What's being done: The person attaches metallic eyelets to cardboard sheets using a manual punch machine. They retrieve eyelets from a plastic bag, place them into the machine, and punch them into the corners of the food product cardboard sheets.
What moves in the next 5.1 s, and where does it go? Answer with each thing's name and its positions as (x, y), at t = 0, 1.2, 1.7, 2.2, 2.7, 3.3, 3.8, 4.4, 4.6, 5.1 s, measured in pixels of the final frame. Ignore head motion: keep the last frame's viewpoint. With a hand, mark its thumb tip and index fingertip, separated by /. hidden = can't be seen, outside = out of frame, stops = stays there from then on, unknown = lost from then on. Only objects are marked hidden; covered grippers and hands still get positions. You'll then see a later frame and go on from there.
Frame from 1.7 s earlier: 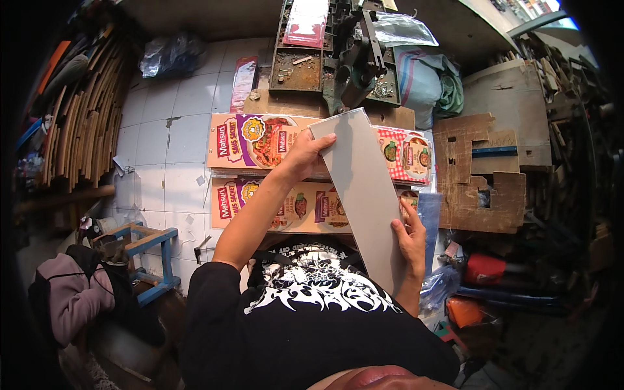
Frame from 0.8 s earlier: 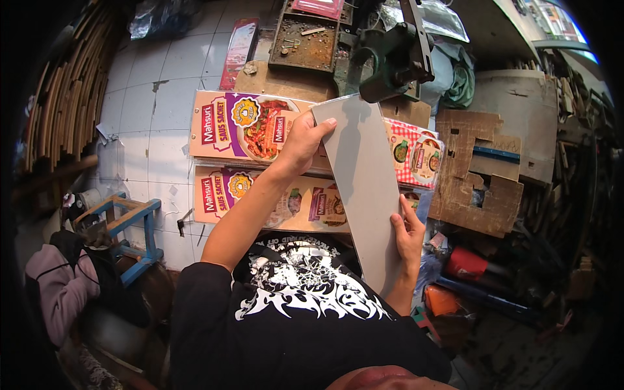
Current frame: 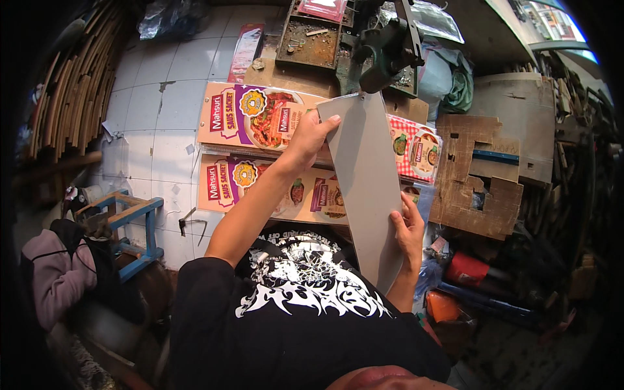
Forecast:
Mahsuri printed cardboard sheet with grey back: (369, 182) (298, 208) (300, 208) (357, 186) (378, 183) (377, 177) (375, 180) (349, 192) (341, 227) (333, 225)
left hand: (340, 120)/(346, 117) (249, 157)/(260, 151) (245, 158)/(257, 148) (314, 127)/(323, 123) (356, 124)/(358, 114) (353, 122)/(354, 114) (354, 123)/(353, 115) (321, 129)/(338, 130) (315, 140)/(326, 151) (291, 146)/(292, 164)
right hand: (396, 212)/(400, 197) (384, 73)/(384, 70) (356, 94)/(359, 88) (389, 186)/(380, 173) (394, 197)/(408, 174) (392, 191)/(405, 168) (391, 192)/(404, 169) (378, 255)/(376, 236) (390, 249)/(383, 233) (440, 256)/(422, 251)

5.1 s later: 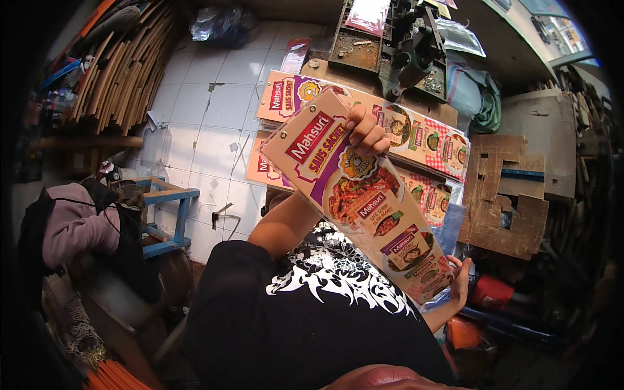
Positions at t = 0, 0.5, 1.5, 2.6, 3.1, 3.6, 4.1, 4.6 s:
Mahsuri printed cardboard sheet with grey back: (372, 208) (352, 210) (378, 127) stops
left hand: (347, 112)/(346, 126) (216, 168)/(248, 151) (299, 126)/(287, 106) (310, 122)/(299, 104) (313, 125)/(304, 116) stops
right hand: (470, 259)/(452, 256) (451, 240)/(454, 225) (429, 175)/(449, 159) (414, 165)/(440, 152) (428, 162)/(451, 155) (452, 151)/(458, 154) (429, 148)/(435, 151) (417, 148)/(426, 150)

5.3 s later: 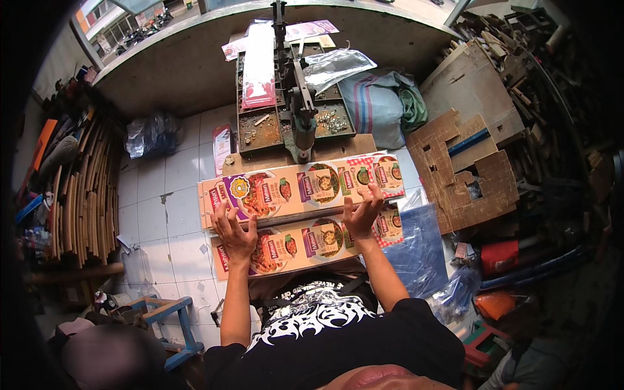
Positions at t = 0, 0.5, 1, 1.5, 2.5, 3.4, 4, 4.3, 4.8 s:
right hand: (347, 196)/(358, 190) (347, 196)/(358, 191) (346, 196)/(357, 191) (346, 196)/(359, 191) (348, 193)/(354, 192) (351, 188)/(354, 188) (337, 128)/(340, 118) (333, 121)/(334, 115) (336, 119)/(336, 117)

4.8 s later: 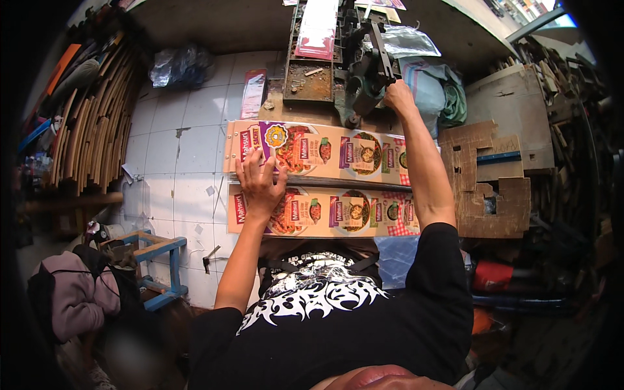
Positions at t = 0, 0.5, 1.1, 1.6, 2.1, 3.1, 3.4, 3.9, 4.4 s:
right hand: (390, 94)/(389, 92) (392, 93)/(390, 92) (390, 90)/(390, 89) (392, 93)/(388, 90) (373, 90)/(370, 87) (377, 82)/(369, 74) (379, 74)/(377, 74) (393, 80)/(381, 77) (391, 86)/(384, 76)

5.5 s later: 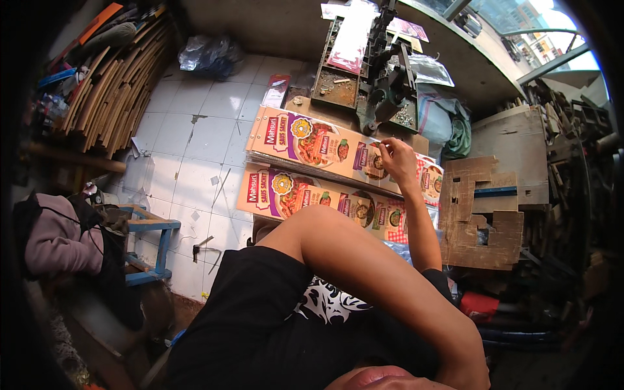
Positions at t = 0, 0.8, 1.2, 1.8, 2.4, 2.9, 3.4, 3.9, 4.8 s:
left hand: outside outside outside/(237, 389) outside (335, 177)/(334, 161) (330, 179)/(326, 162) stops
right hand: (383, 145)/(386, 143) (379, 155)/(377, 151) (399, 172)/(396, 168) (403, 179)/(397, 177) (386, 198)/(392, 186) (395, 196)/(397, 183) (404, 139)/(404, 134) (412, 106)/(408, 102) (411, 107)/(409, 103)

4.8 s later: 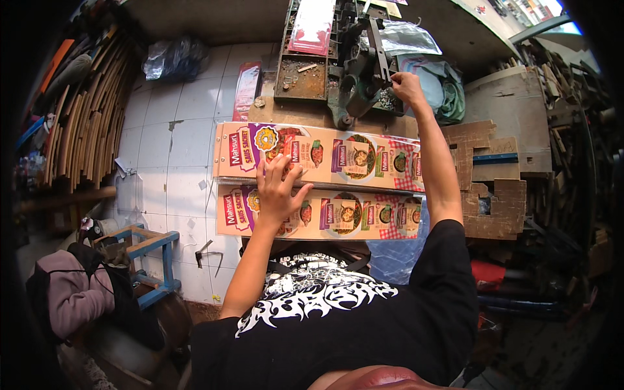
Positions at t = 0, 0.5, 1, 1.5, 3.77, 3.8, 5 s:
Mahsuri printed cardboard sheet with grey back: (319, 214) (319, 214) (319, 214) (319, 214) (324, 213) (323, 214) (322, 227)
left hand: (308, 186)/(299, 170) (308, 186)/(299, 170) (308, 185)/(299, 170) (309, 184)/(299, 169) (227, 171)/(218, 160) (222, 174)/(212, 163) (217, 219)/(212, 213)
right hand: (392, 82)/(389, 77) (388, 84)/(386, 82) (378, 91)/(377, 93) (354, 116)/(355, 120) (441, 193)/(436, 192) (439, 194)/(435, 193) (438, 225)/(434, 228)

